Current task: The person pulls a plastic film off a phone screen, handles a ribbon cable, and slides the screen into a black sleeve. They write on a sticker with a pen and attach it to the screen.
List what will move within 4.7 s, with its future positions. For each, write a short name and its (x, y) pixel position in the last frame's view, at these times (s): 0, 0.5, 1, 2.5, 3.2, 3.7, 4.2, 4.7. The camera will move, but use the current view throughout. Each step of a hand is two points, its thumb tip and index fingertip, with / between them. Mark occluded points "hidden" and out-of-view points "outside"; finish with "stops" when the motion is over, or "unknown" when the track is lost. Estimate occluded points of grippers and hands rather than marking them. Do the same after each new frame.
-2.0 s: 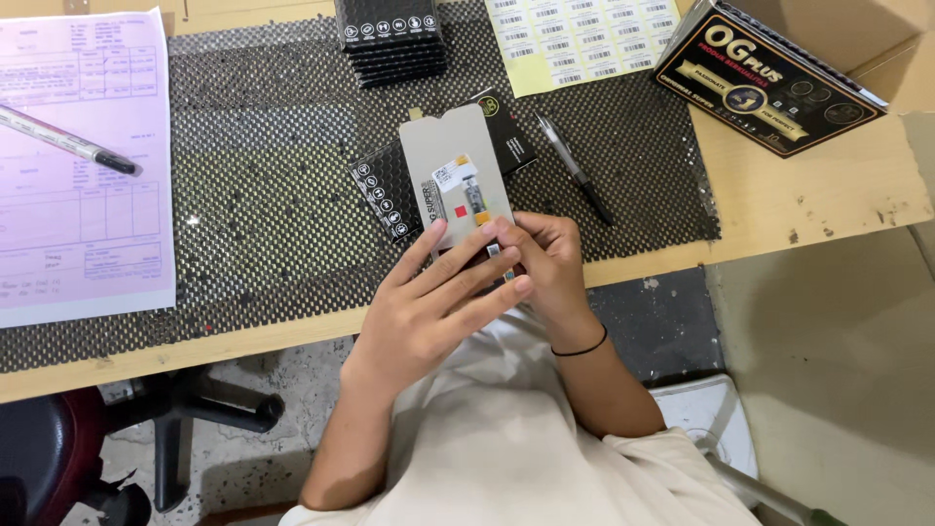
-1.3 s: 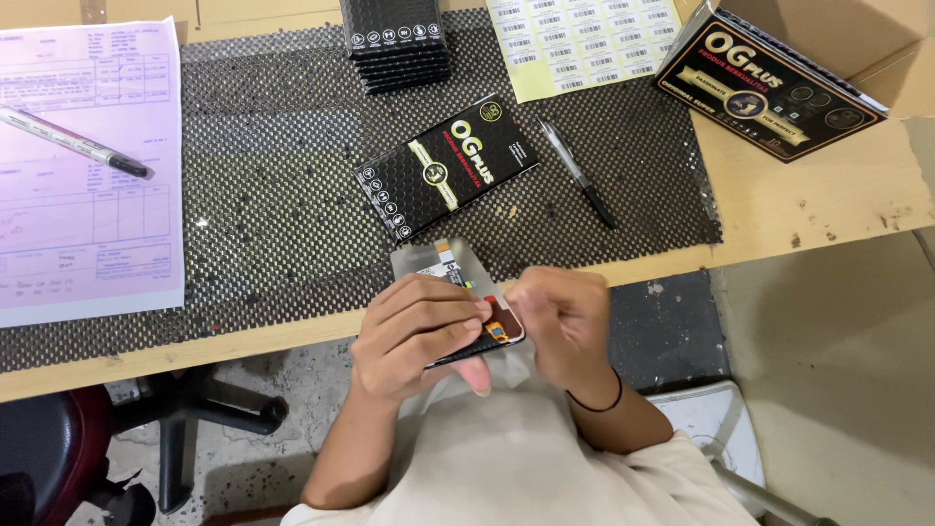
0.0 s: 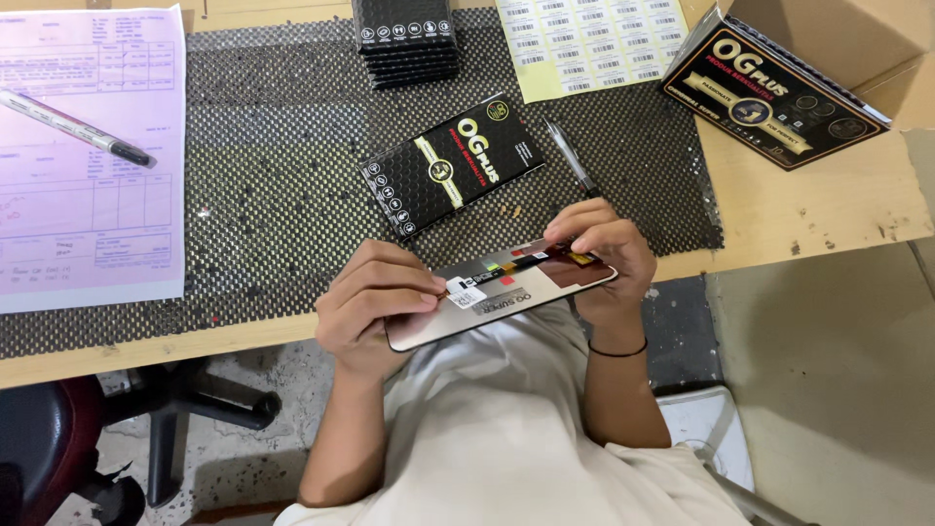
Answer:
phone screen with ribbon cable: (500, 292) (493, 290) (498, 317) (514, 337) (528, 314) (525, 312) (522, 233) (483, 249)
left hand: (446, 297)/(438, 306) (439, 282)/(431, 297) (469, 340)/(475, 344) (513, 345)/(502, 354) (433, 294)/(441, 302) (428, 323)/(437, 316) (485, 321)/(493, 323) (463, 275)/(474, 258)
right hand: (563, 270)/(574, 255) (547, 271)/(566, 264) (530, 272)/(535, 270) (490, 320)/(481, 317) (600, 322)/(600, 309) (563, 301)/(580, 279) (566, 235)/(542, 220) (511, 251)/(502, 256)

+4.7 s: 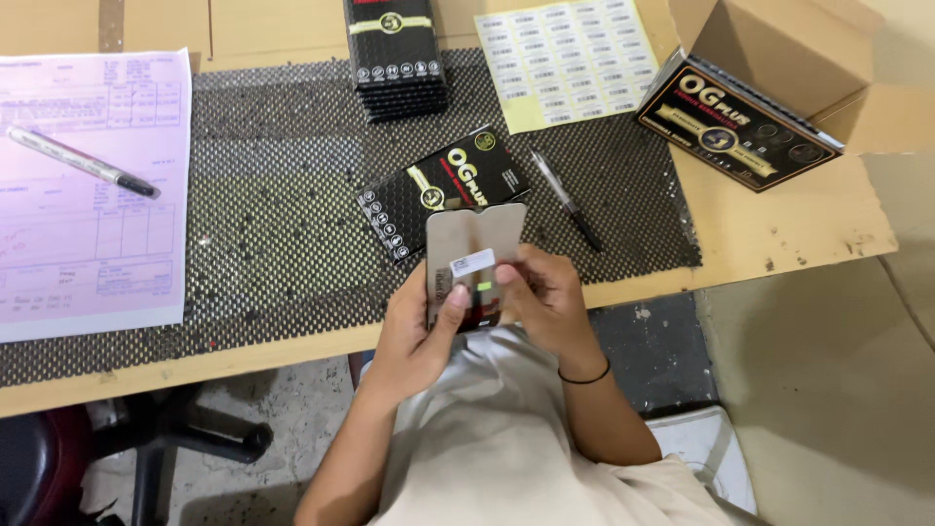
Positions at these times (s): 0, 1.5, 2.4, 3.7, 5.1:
phone screen with ribbon cable: (473, 269) (429, 265) (433, 269) (436, 258) (464, 279)
white barcode sticker: hidden (542, 85) (537, 79) (462, 269) (461, 254)
left hand: (455, 293)/(465, 277) (425, 283)/(416, 251) (428, 287)/(422, 268) (466, 297)/(427, 250) (482, 311)/(454, 274)
right hand: (500, 270)/(492, 275) (519, 88)/(536, 79) (528, 84)/(534, 80) (464, 265)/(484, 257) (432, 263)/(503, 191)

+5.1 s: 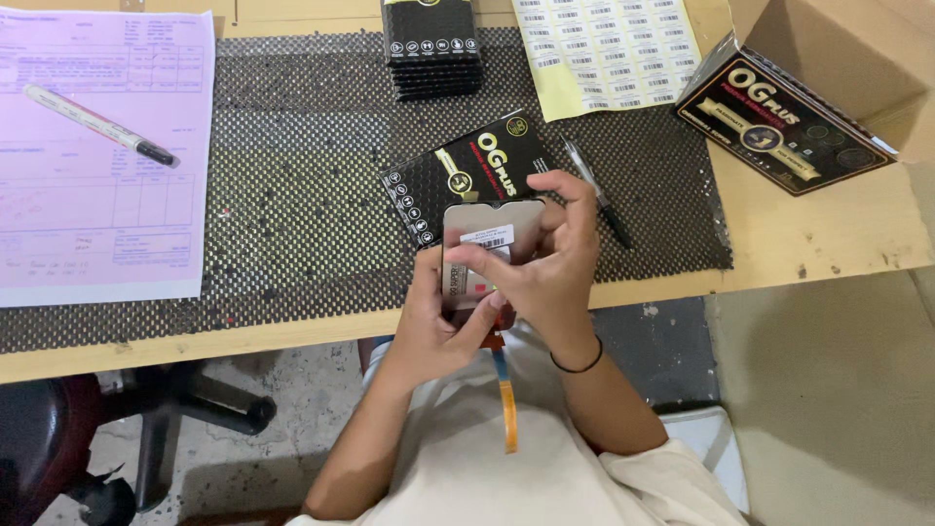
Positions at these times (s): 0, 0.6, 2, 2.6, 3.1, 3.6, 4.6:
phone screen with ribbon cable: (488, 266) (462, 242) (465, 269) (461, 270) (463, 272) stops
clear pen with black grip: (599, 194) (607, 194) (566, 271) (565, 273) (566, 278) (565, 280) (609, 181)
white barcode sticker: (486, 240) (449, 214) (455, 248) stops
left hand: (504, 300)/(478, 260) (489, 268)/(448, 233) (481, 265)/(457, 253) (478, 265)/(457, 246) (478, 266)/(455, 254) (476, 269)/(455, 256) (488, 279)/(458, 245)
right hand: (457, 248)/(536, 177) (605, 223)/(618, 198) (484, 218)/(506, 256) (494, 213)/(512, 256) (496, 216)/(511, 262) (495, 220)/(511, 262) (603, 190)/(630, 182)

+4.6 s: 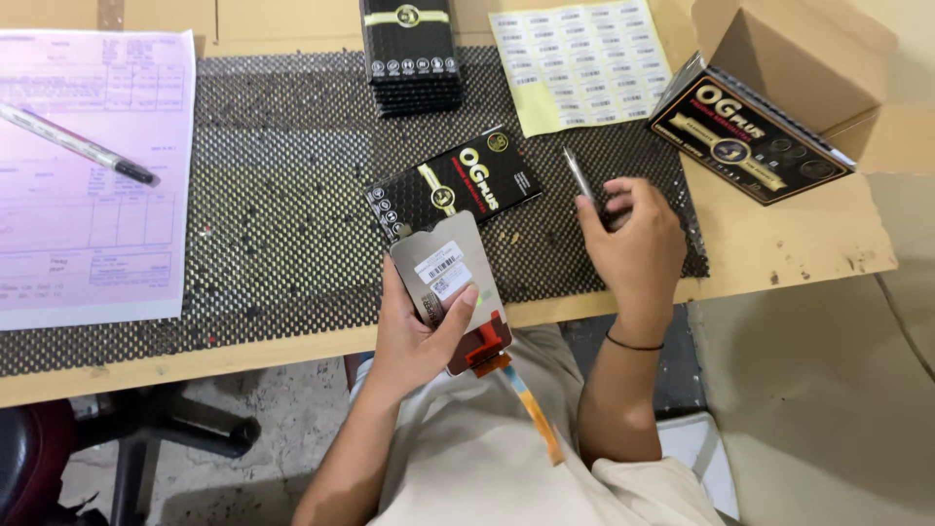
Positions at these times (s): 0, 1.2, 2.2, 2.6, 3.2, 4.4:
phone screen with ribbon cable: (451, 291) (551, 257) (624, 201) (538, 211) hidden hidden
black OG Plus sleeve: (453, 188) (456, 241) (450, 284) (463, 259) (482, 264) (809, 62)
white barcode sticker: (438, 263) (579, 215) (683, 185) hidden hidden hidden
left hand: (473, 293)/(443, 259) (490, 290)/(427, 184) (478, 308)/(445, 244) (493, 284)/(436, 211) (452, 270)/(439, 212) (503, 280)/(492, 229)
right hand: (583, 203)/(609, 194) (601, 223)/(610, 186) (692, 218)/(735, 187) (564, 258)/(555, 206) (511, 286)/(541, 243) (899, 84)/(875, 72)

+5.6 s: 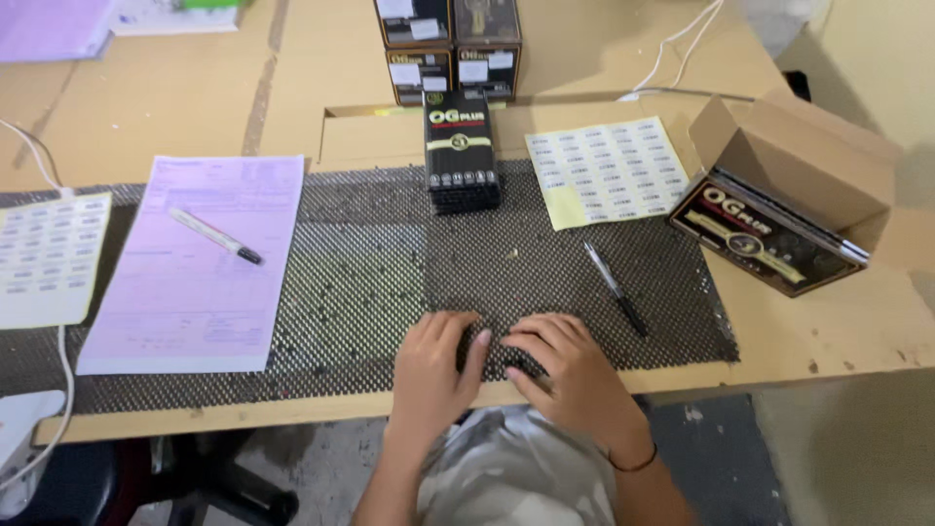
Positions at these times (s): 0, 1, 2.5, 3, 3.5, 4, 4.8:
black OG Plus sleeve: (459, 139) (505, 143) (462, 339) (441, 331) stops
phone screen with ribbon cable: hidden hidden (621, 318) (553, 334) (504, 295) (499, 292) (482, 280)
left hand: (485, 333)/(476, 317) (475, 331)/(471, 314) (495, 390)/(473, 308) (515, 376)/(528, 337) (481, 354)/(477, 309) (486, 360)/(476, 310) (496, 385)/(467, 308)
right hand: (507, 373)/(502, 342) (542, 173)/(554, 143) (709, 291)/(675, 294) (612, 288)/(600, 290) (505, 316)/(520, 314) (509, 329)/(522, 343) (528, 347)/(528, 296)

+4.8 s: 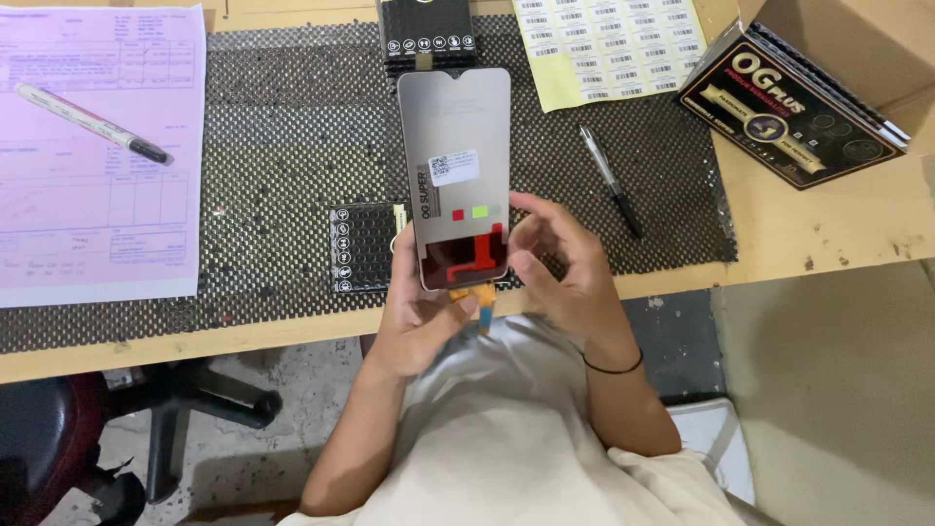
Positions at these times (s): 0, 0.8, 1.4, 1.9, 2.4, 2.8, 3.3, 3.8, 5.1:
phone screen with ribbon cable: (457, 178) (506, 185) (513, 174) (488, 170) (486, 168) (498, 158) (525, 122) (505, 153) (488, 193)
left hand: (477, 303)/(440, 214) (519, 336)/(525, 313) (482, 324)/(507, 339) (509, 323)/(501, 316) (509, 319)/(498, 290) (512, 327)/(509, 309) (522, 352)/(507, 315) (547, 415)/(535, 388) (548, 399)/(540, 367)
right hand: (514, 259)/(512, 198) (540, 278)/(538, 264) (530, 264)/(531, 244) (502, 270)/(502, 242) (499, 271)/(500, 245) (511, 258)/(512, 240) (536, 184)/(534, 170) (522, 218)/(510, 206) (516, 243)/(500, 236)

